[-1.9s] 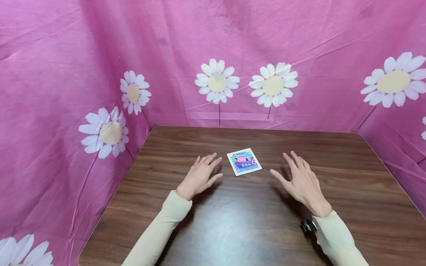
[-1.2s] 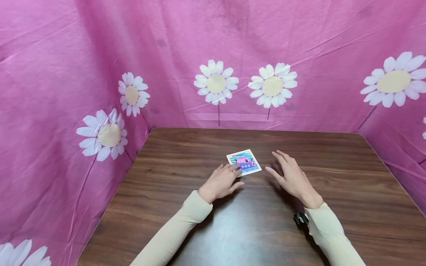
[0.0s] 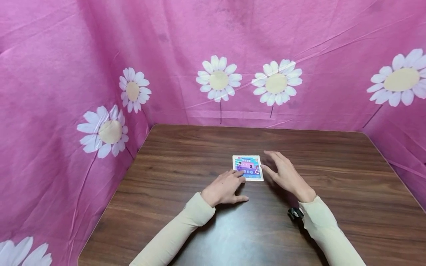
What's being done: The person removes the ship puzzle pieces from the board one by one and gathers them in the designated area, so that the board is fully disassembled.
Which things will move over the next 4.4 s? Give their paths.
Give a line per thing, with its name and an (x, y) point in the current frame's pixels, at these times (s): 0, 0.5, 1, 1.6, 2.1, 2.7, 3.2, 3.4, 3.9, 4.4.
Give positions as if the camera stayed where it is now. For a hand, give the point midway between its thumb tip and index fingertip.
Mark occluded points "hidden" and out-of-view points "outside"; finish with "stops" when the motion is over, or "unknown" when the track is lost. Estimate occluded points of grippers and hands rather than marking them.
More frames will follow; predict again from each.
square ship puzzle board: (248, 168) (250, 175) stops
left hand: (252, 192) (251, 201) stops
right hand: (269, 160) (264, 161) (257, 164) (251, 165) stops

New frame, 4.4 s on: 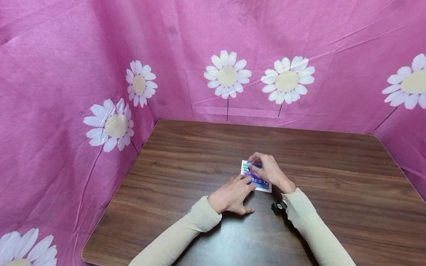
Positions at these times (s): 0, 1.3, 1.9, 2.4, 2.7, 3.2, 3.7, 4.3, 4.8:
teal, white and pink corner puzzle piece: (248, 166) (258, 161) (269, 161) (278, 163) (282, 165) (284, 166) (283, 166) (282, 168) hidden
left hand: (259, 203) (260, 203) (261, 203) (261, 202) (261, 203) (262, 201) (264, 199) (268, 194) (270, 198)
right hand: (254, 165) (265, 161) (277, 160) (287, 162) (291, 163) (292, 164) (292, 164) (282, 160) (273, 160)

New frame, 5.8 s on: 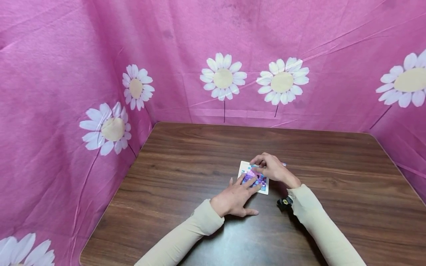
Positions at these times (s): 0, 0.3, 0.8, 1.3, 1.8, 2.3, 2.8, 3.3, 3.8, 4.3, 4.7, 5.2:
blue and pink puzzle piece with ship windows: (254, 168) (254, 168) (254, 168) (254, 168) (255, 168) (254, 168) (254, 167) (259, 164) (272, 162) (284, 163) (291, 165) (296, 167)
right hand: (257, 169) (257, 170) (258, 170) (258, 170) (257, 171) (257, 168) (258, 165) (264, 162) (277, 159) (290, 161) (296, 162) (301, 165)

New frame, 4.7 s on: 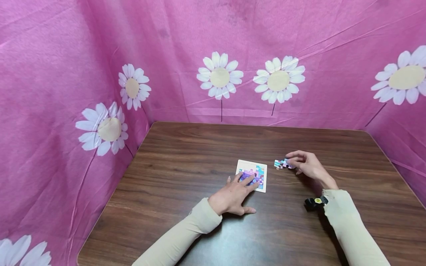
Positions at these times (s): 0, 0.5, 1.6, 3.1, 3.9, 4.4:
right hand: (293, 160) (298, 163) (300, 162) (271, 161) (264, 168) (262, 172)

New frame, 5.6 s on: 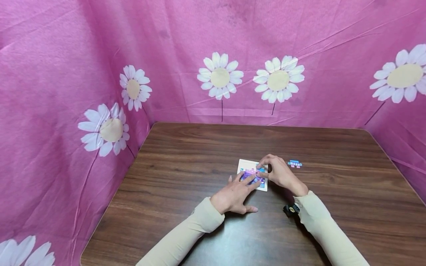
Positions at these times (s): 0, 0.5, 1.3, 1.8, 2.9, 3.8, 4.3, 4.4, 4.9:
light blue corner puzzle piece: (262, 169) (261, 165) (269, 165) (285, 159) (309, 163) (310, 165) stops
right hand: (263, 174) (266, 166) (271, 163) (290, 156) (315, 160) (314, 162) (316, 160) (315, 160) (313, 154)

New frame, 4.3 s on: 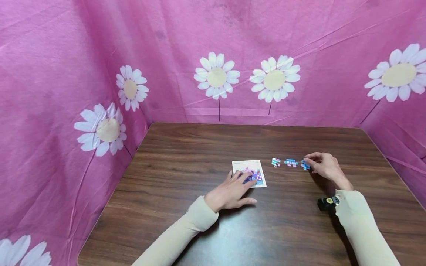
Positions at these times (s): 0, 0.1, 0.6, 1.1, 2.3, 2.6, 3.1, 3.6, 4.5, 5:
left hand: (263, 193) (262, 196) (261, 204) stops
right hand: (312, 159) (311, 159) (309, 152) (294, 151) (260, 162) (255, 165) (251, 168) (249, 171) stops

